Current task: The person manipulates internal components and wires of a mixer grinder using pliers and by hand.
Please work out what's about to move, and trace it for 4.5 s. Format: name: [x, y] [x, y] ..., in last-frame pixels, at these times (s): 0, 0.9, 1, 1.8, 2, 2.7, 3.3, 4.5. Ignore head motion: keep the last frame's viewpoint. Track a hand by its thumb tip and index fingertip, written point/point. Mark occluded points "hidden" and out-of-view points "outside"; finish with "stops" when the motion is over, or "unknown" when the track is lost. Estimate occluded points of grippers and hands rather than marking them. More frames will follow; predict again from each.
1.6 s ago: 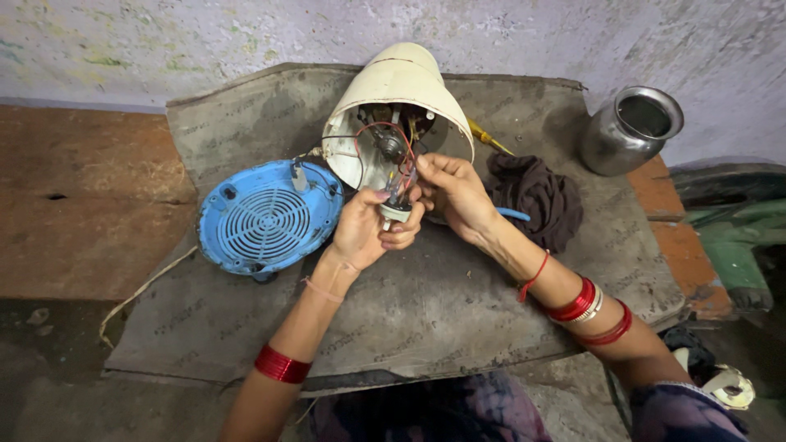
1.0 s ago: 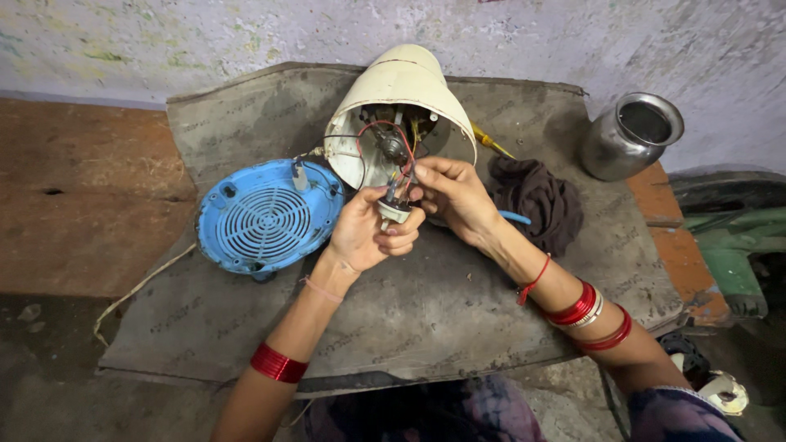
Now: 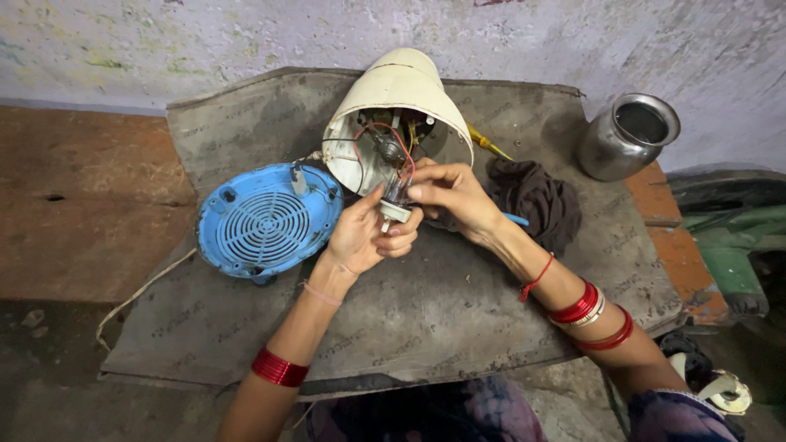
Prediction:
black and white rotary switch: [394, 207] [393, 204] [393, 205] [418, 200] [428, 183] [474, 151] [465, 165] [429, 175]
left hand: [379, 181]/[412, 202] [377, 179]/[410, 200] [375, 180]/[411, 197] [390, 187]/[427, 180] [390, 190]/[417, 171] [440, 219]/[455, 200] [429, 210]/[426, 204] [407, 191]/[403, 182]
right hand: [413, 192]/[403, 188] [416, 186]/[404, 192] [421, 179]/[405, 185] [409, 234]/[437, 183] [418, 207]/[433, 174] [478, 164]/[478, 137] [470, 172]/[463, 149] [439, 182]/[428, 159]

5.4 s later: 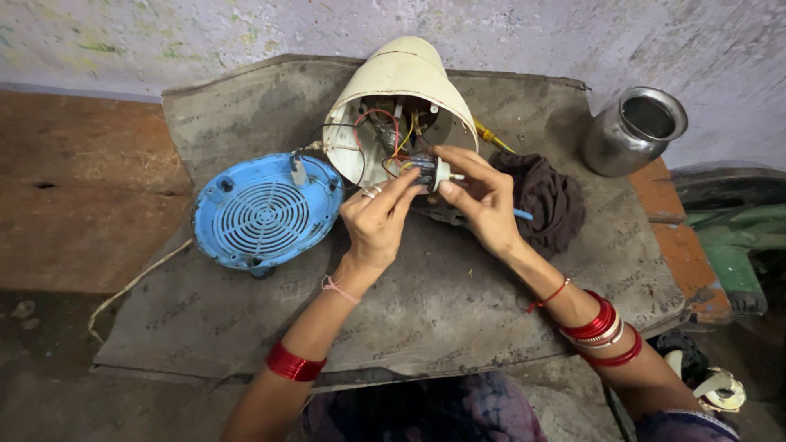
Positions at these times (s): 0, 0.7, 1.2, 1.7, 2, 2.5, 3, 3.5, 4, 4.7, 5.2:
black and white rotary switch: [434, 172] [435, 177] [435, 176] [436, 180] [433, 181] [434, 175] [437, 170] [439, 171] [436, 174] [435, 178] [435, 190]
left hand: [417, 186]/[413, 170] [411, 183]/[408, 173] [417, 188]/[413, 175] [418, 191]/[419, 183] [416, 195]/[418, 185] [420, 186]/[412, 175] [424, 194]/[423, 180] [422, 191]/[418, 179] [415, 183]/[414, 170] [416, 185]/[413, 173] [420, 198]/[421, 186]
right hand: [441, 186]/[437, 153] [443, 189]/[440, 156] [444, 186]/[437, 157] [442, 189]/[435, 161] [436, 194]/[433, 165] [442, 182]/[437, 156] [446, 178]/[441, 151] [448, 177]/[442, 151] [447, 180]/[442, 153] [442, 186]/[437, 157] [441, 195]/[432, 170]

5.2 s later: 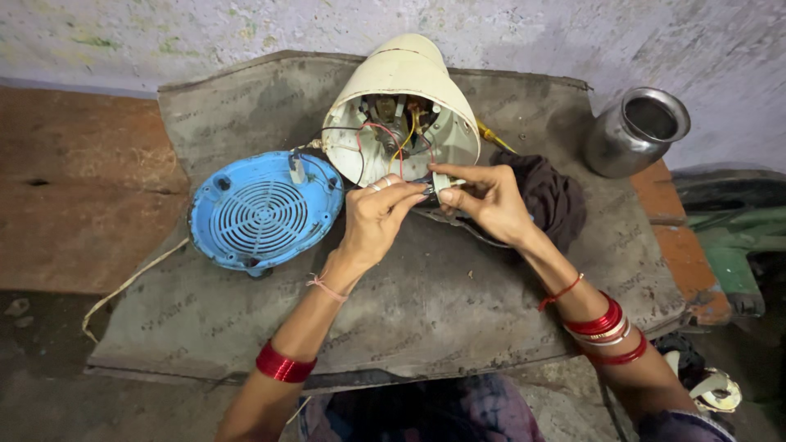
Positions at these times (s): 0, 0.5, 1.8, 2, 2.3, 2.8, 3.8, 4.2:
black and white rotary switch: [436, 188] [432, 186] [430, 181] [431, 179] [433, 176] stops
left hand: [420, 197]/[421, 185] [419, 195]/[421, 186] [420, 193]/[418, 185] [418, 192]/[419, 182] [421, 192]/[415, 172] [370, 173]/[358, 147] [414, 188]/[412, 171] [419, 185]/[415, 171]
right hand: [442, 194]/[433, 169] [437, 195]/[429, 169] [438, 191]/[431, 162] [439, 189]/[431, 162] [444, 183]/[434, 157] [444, 181]/[445, 151] [445, 180]/[445, 155] [442, 184]/[444, 158]

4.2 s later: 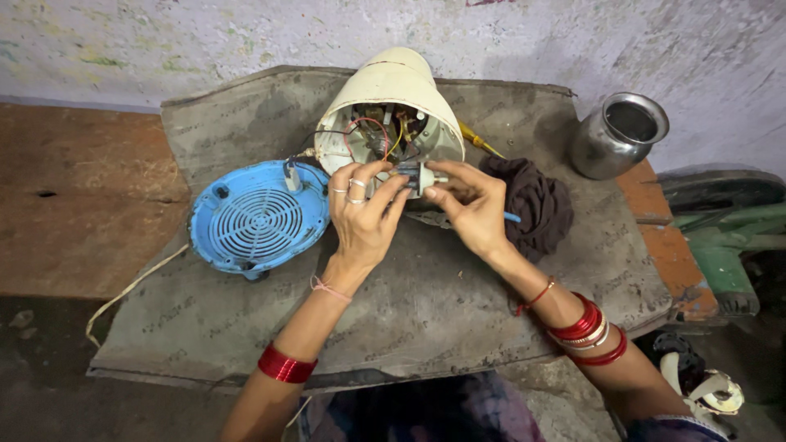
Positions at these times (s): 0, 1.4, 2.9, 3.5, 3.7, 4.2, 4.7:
cream mixer grinder housing: [389, 118] [389, 118] [389, 118] [389, 118] [389, 118] [400, 138] [401, 142]
black and white rotary switch: [418, 179] [465, 164] [427, 181] [405, 249] stops
dark brown cloth: [536, 205] [536, 205] [536, 205] [536, 205] [536, 205] [558, 166] [592, 181]
left hand: [405, 192]/[400, 178] [418, 180]/[409, 168] [387, 176]/[398, 165] [327, 140]/[297, 109] [333, 128]/[277, 67] [338, 129]/[328, 92] [395, 82]/[402, 80]
right hand: [428, 190]/[430, 165] [494, 139]/[483, 131] [494, 184]/[498, 159] [555, 148]/[550, 135] [530, 167]/[538, 148] [594, 116]/[595, 113] [651, 96]/[650, 96]

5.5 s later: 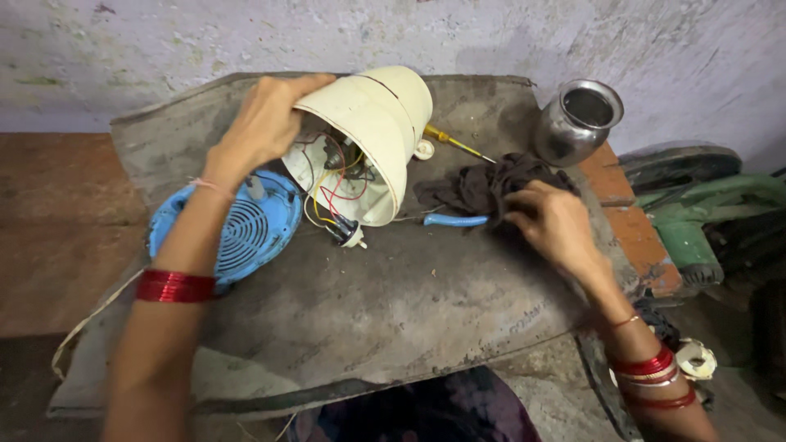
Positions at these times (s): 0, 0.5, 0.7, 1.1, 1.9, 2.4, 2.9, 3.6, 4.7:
cream mixer grinder housing: [361, 138] [351, 135] [373, 138] [388, 135] [385, 136] [381, 133] stops
dark brown cloth: [510, 188] [534, 192] [483, 232] [483, 234] [477, 223] [464, 216] [460, 216] [472, 207] [476, 214]
left hand: [291, 109]/[330, 75] [306, 97]/[313, 69] [346, 94]/[347, 86] [397, 105]/[405, 74] [452, 114]/[440, 101] [448, 120]/[437, 107] [446, 116]/[440, 107] [449, 114]/[437, 104] [443, 111]/[434, 99]
right hand: [508, 215]/[510, 197] [633, 114]/[615, 135] [577, 126]/[566, 133] [512, 246]/[523, 218] [412, 198]/[413, 183] [399, 206]/[394, 198] [417, 194]/[408, 162] [403, 205]/[391, 189] [428, 188]/[436, 176]

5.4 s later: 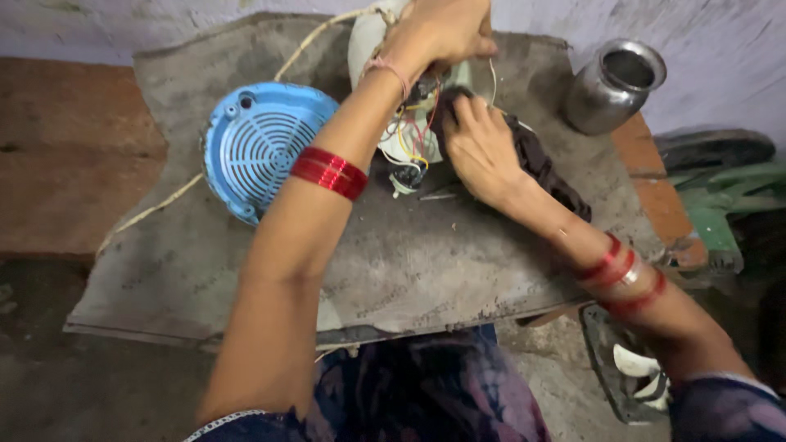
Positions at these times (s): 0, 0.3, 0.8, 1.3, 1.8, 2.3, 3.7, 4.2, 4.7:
dark brown cloth: [528, 157] [521, 156] [521, 153] [521, 153] [522, 159] [520, 153] [521, 151] [527, 149] [506, 152]
left hand: [489, 57]/[479, 42] [489, 54]/[480, 35] [491, 57]/[482, 38] [489, 51]/[480, 33] [496, 54]/[486, 34] [492, 48]/[483, 30] [485, 49]/[475, 32] [490, 57]/[476, 39] [485, 57]/[465, 51]
right hand: [456, 141]/[451, 123] [439, 161]/[420, 144] [445, 131]/[450, 114] [434, 147]/[421, 124] [443, 164]/[413, 130] [422, 151]/[413, 128] [461, 168]/[424, 161] [487, 187]/[457, 180] [497, 114]/[478, 82]

